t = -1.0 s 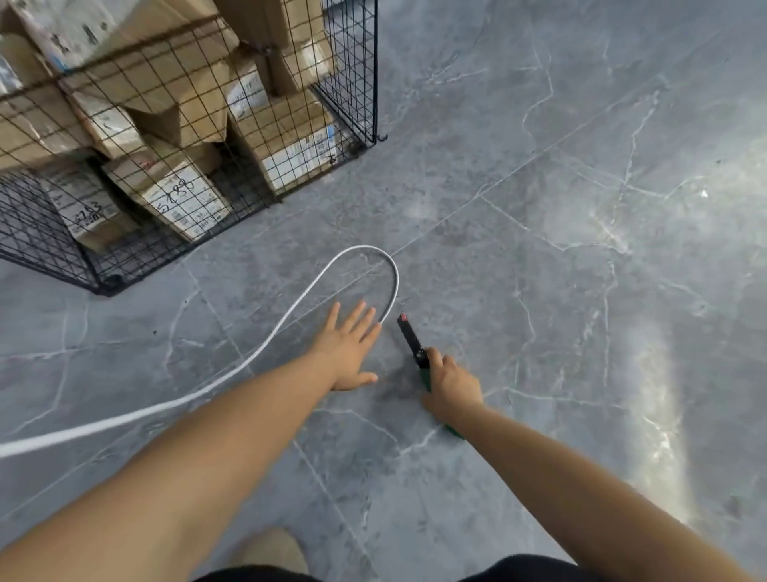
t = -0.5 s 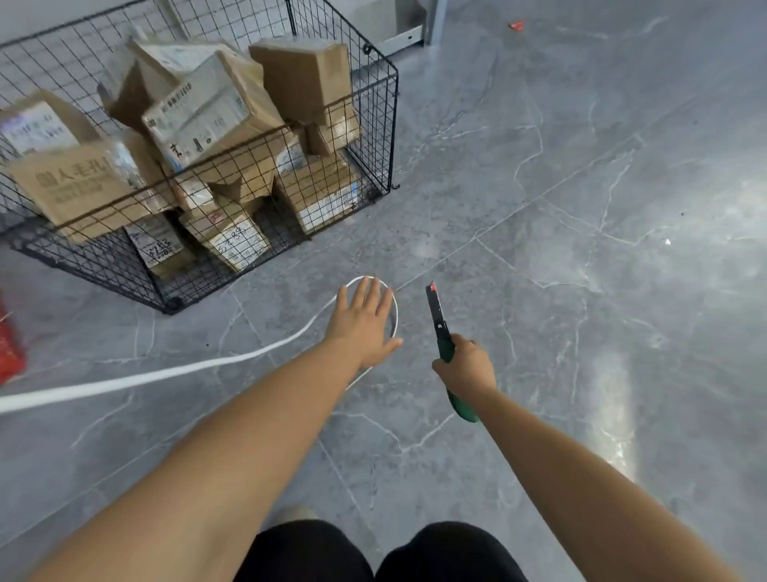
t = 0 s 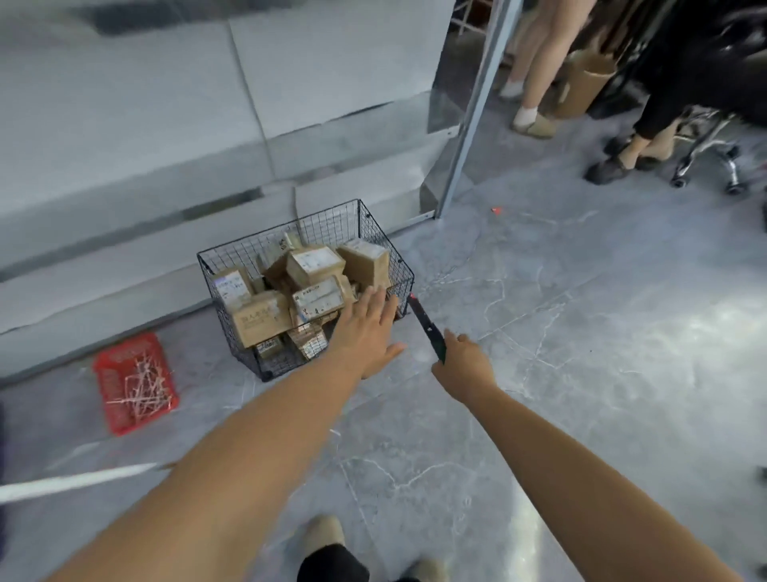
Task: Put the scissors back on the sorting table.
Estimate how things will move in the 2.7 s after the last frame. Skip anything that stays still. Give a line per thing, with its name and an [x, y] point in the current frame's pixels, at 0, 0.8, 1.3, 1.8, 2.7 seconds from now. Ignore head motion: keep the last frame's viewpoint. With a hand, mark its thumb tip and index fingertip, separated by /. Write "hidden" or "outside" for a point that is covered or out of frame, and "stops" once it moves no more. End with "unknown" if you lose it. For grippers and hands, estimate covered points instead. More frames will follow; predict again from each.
green-handled scissors: [439, 344] [367, 73] outside outside outside
left hand: [405, 339]/[393, 290] [285, 64]/outside outside outside outside
right hand: [439, 360]/[445, 338] [391, 90]/[388, 78] outside outside outside

